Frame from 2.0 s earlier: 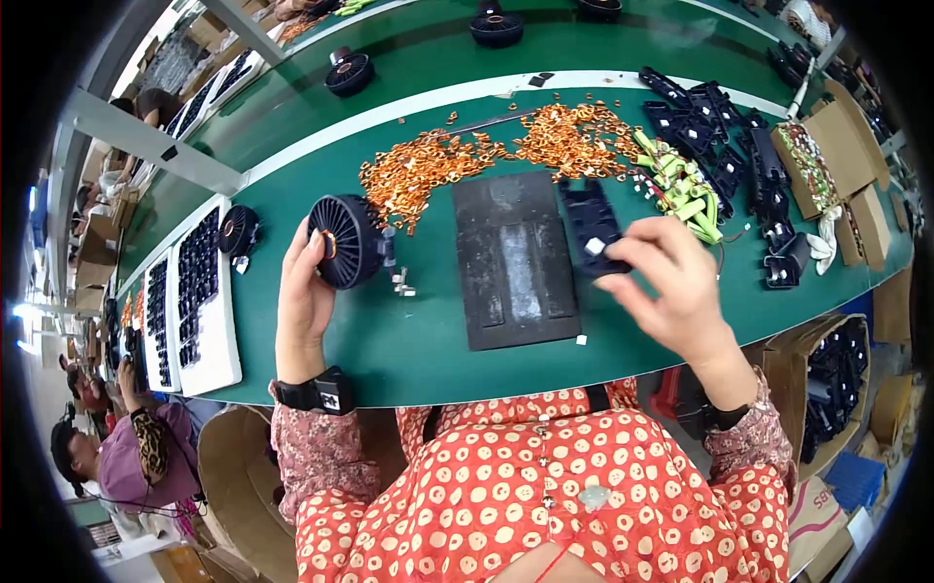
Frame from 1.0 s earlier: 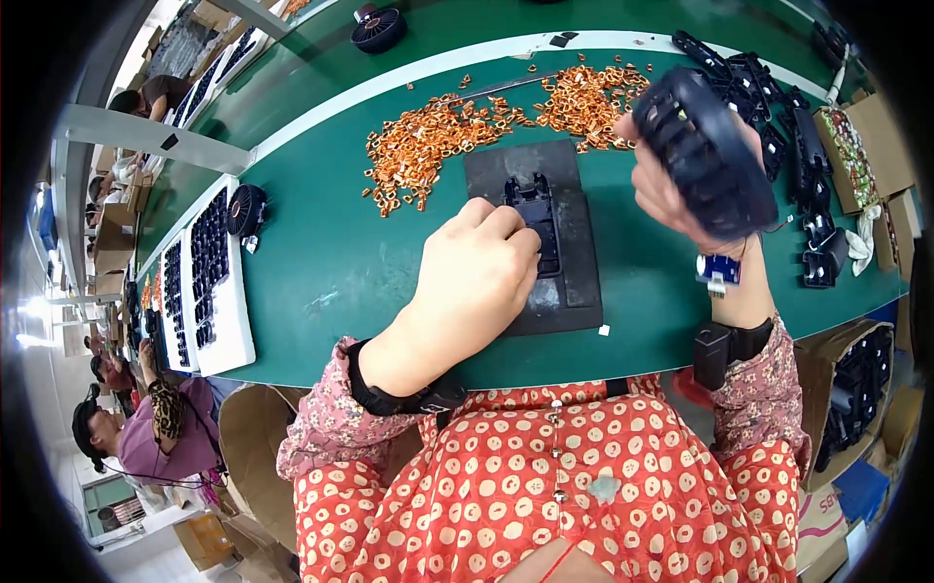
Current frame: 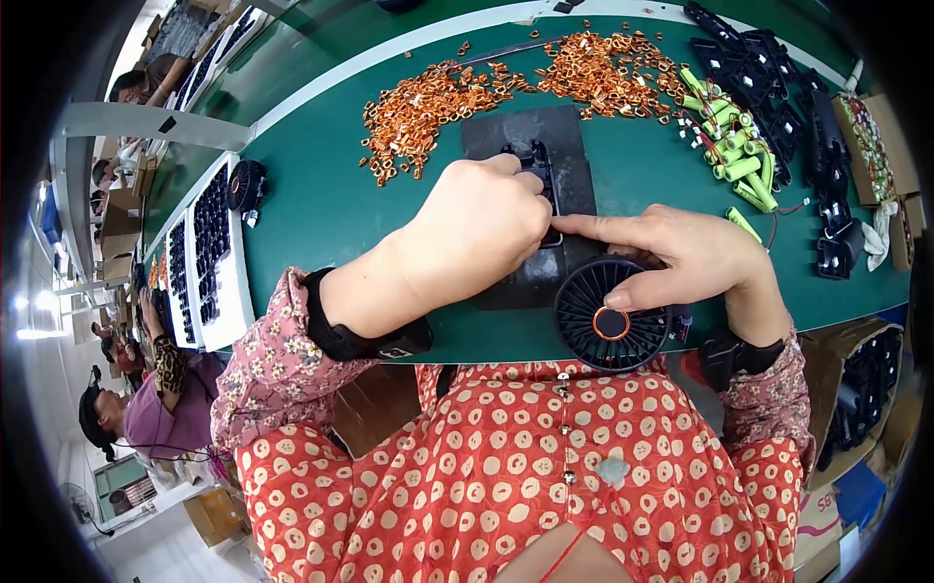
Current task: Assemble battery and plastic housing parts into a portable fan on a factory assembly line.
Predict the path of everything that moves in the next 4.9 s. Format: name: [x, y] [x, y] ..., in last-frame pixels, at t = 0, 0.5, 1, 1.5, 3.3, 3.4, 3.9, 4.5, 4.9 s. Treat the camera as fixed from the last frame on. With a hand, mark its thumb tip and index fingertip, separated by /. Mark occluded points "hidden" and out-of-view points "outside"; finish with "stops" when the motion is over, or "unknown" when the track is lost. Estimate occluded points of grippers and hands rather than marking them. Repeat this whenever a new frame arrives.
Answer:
round dark blue fan head: [613, 315] [611, 312] [612, 162] [561, 97] [499, 123] stops
dark blue rear handle housing: [537, 184] [528, 197] [528, 197] [531, 242] stops
green battery with wire: [743, 224] [743, 224] [743, 224] [743, 224] [743, 224] [743, 224] [743, 224] [677, 260] [604, 235]
left hand: [530, 227]/[522, 223] [489, 216]/[490, 213] [402, 327]/[444, 285] [549, 248]/[531, 143] [505, 199]/[510, 174] [500, 185]/[502, 159] [497, 214]/[490, 161] [517, 206]/[500, 171] [504, 208]/[515, 168]
right hand: [617, 307]/[573, 227] [615, 299]/[569, 223] [676, 148]/[604, 113] [618, 93]/[576, 74] [664, 86]/[659, 78] [741, 115]/[739, 109] [785, 257]/[784, 238] [659, 200]/[648, 198] [575, 182]/[564, 186]

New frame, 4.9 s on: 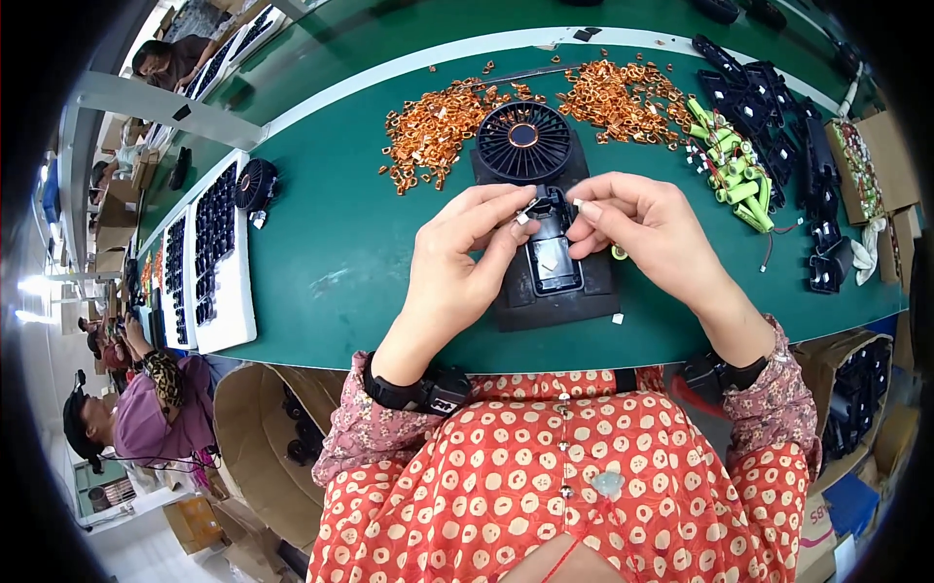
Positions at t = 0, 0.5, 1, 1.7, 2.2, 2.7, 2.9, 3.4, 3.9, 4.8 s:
left hand: [524, 223]/[538, 185] [541, 214]/[539, 190] [540, 215]/[540, 188] [540, 216]/[545, 190] [539, 217]/[546, 190] [553, 221]/[556, 161] [555, 225]/[569, 153] [534, 241]/[534, 205] [530, 239]/[534, 218] [520, 237]/[528, 221]
right hand: [593, 201]/[581, 204] [572, 205]/[573, 224] [578, 217]/[586, 215] [561, 192]/[566, 227] [551, 192]/[560, 223] [579, 202]/[586, 191] [572, 219]/[577, 208] [582, 194]/[588, 194] [572, 200]/[582, 202] [567, 209]/[576, 207]

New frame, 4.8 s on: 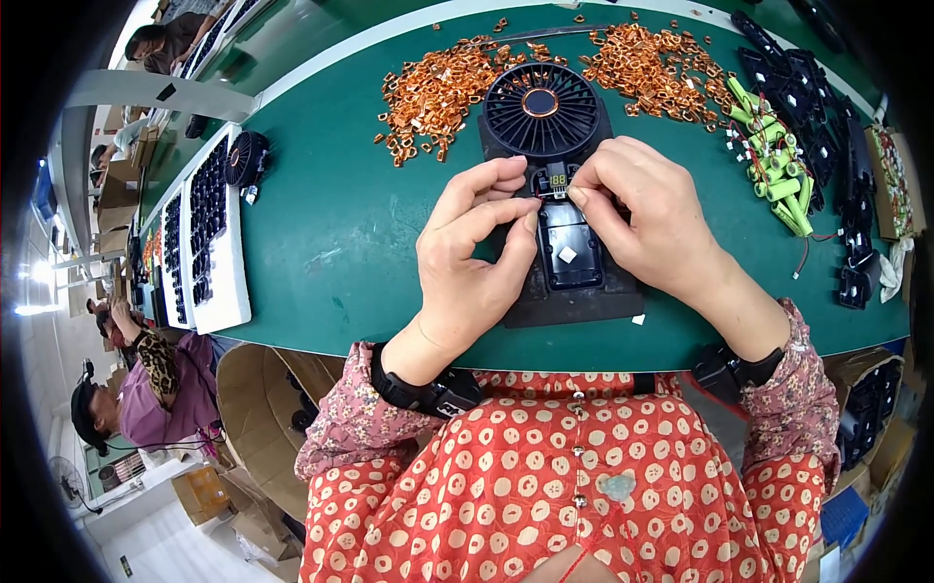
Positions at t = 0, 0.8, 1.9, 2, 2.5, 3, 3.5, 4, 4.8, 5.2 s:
green battery with wire: hidden hidden [659, 226] [647, 244] [649, 243] [592, 261] [582, 256] [583, 254] [583, 242] [588, 242]
left hand: [534, 217]/[544, 200] [545, 223]/[572, 185] [548, 228]/[579, 184] [547, 223]/[573, 180] [584, 240]/[581, 181] [570, 227]/[570, 197] [558, 231]/[555, 220] [558, 231]/[564, 218] [545, 235]/[567, 213] [553, 246]/[569, 211]
right hand: [591, 189]/[602, 187] [614, 190]/[609, 174] [657, 229]/[663, 201] [662, 228]/[660, 216] [660, 256]/[652, 233] [598, 292]/[591, 225] [587, 300]/[591, 220] [587, 293]/[594, 216] [581, 281]/[596, 207] [584, 284]/[602, 210]

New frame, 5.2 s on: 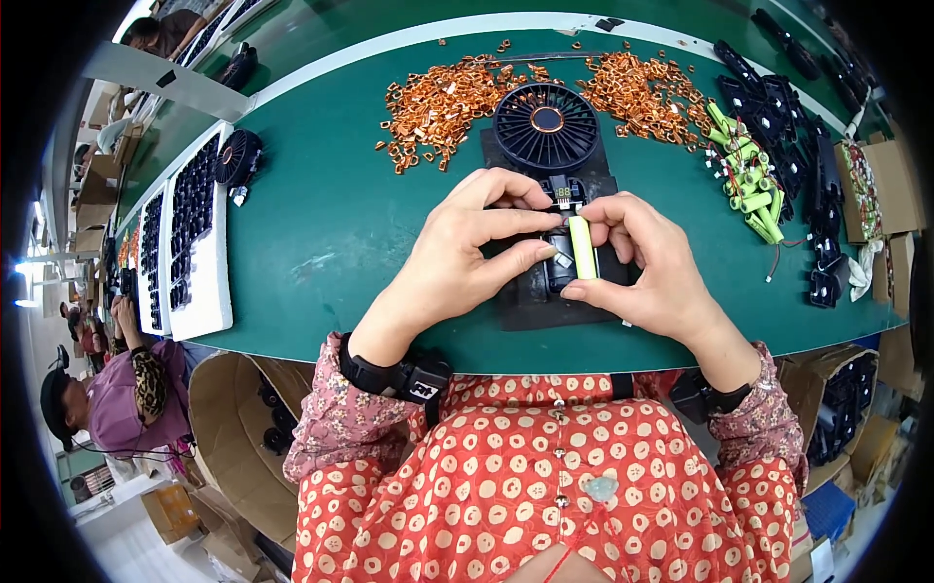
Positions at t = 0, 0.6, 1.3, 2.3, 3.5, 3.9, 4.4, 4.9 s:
left hand: [548, 252]/[565, 219] [557, 229]/[562, 216] [550, 229]/[564, 216] [565, 261]/[554, 228] [488, 176]/[478, 164] [453, 149]/[448, 146] [444, 136]/[441, 132] [450, 254]/[450, 249]
right hand: [577, 288]/[595, 219] [578, 288]/[587, 222] [578, 288]/[585, 228] [582, 301]/[585, 229] [626, 266]/[628, 206] [681, 150]/[683, 145] [662, 133]/[671, 130] [672, 199]/[683, 192]

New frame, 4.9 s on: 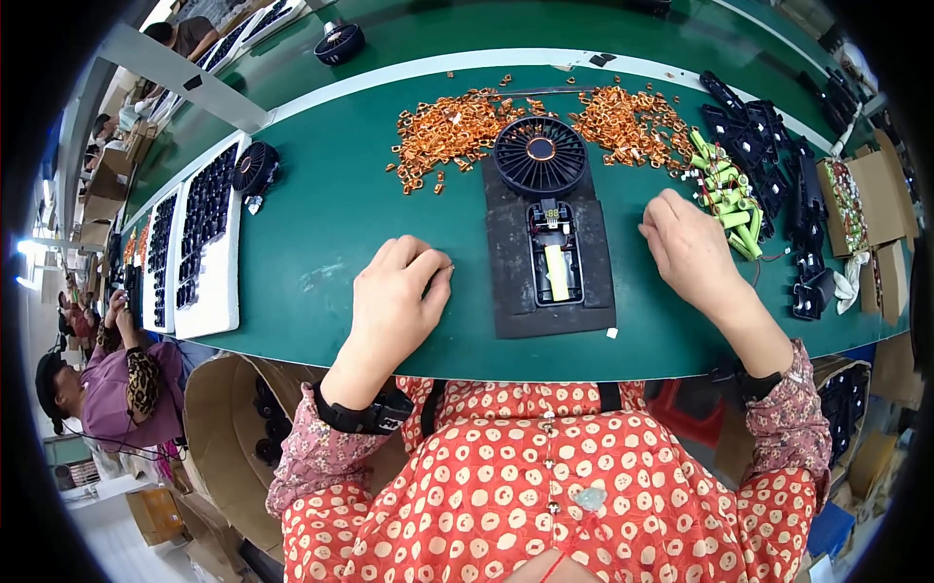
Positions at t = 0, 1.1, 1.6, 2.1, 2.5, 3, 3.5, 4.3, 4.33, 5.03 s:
small orange ring: hidden hidden [485, 254] [517, 231] [534, 231] [532, 231] [535, 229] [539, 230] [540, 231] hidden
small orange ring: hidden [642, 245] [610, 222] [592, 225] [593, 228] [593, 227] [597, 222] [584, 227] [584, 227] hidden
left hand: [449, 272]/[450, 267] [542, 261]/[555, 252] [476, 260]/[475, 253] [512, 231]/[508, 225] [529, 228]/[523, 225] [529, 227]/[520, 226] [528, 228]/[520, 208] [535, 227]/[530, 214] [535, 227]/[531, 213] [490, 211]/[480, 199]
right hand: [656, 222]/[666, 216] [658, 248]/[664, 245] [627, 226]/[629, 221] [609, 227]/[612, 224] [607, 227]/[614, 225] [608, 228]/[614, 225] [613, 224]/[617, 224] [599, 223]/[612, 226] [599, 222]/[613, 225] [627, 200]/[628, 211]

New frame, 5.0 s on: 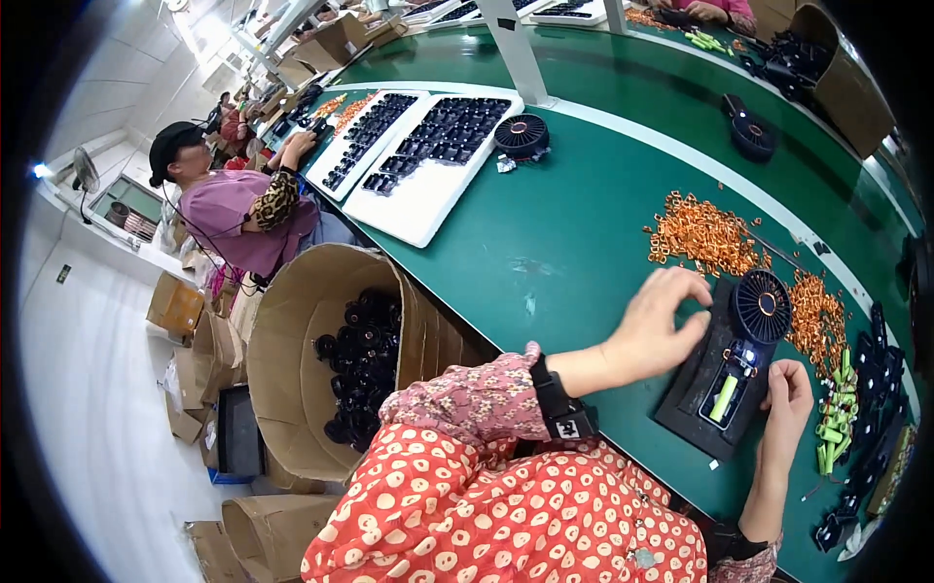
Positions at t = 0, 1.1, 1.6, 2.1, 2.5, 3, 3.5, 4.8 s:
dark blue front handle cover: hidden [391, 168] [574, 206] [757, 361] [728, 350] [738, 369] [733, 367] [729, 389]
left hand: [702, 311]/[701, 297] [431, 193]/[407, 153] [557, 248]/[552, 162] [722, 299]/[754, 345] [721, 379]/[720, 340] [738, 397]/[748, 371] [724, 408]/[741, 372] [737, 377]/[746, 349]
right hand: [782, 364]/[778, 373] [780, 360]/[779, 366] [784, 357]/[790, 313] [817, 363]/[799, 311] [836, 350]/[817, 325] [825, 349]/[809, 332] [784, 353]/[779, 346] [723, 403]/[756, 352]

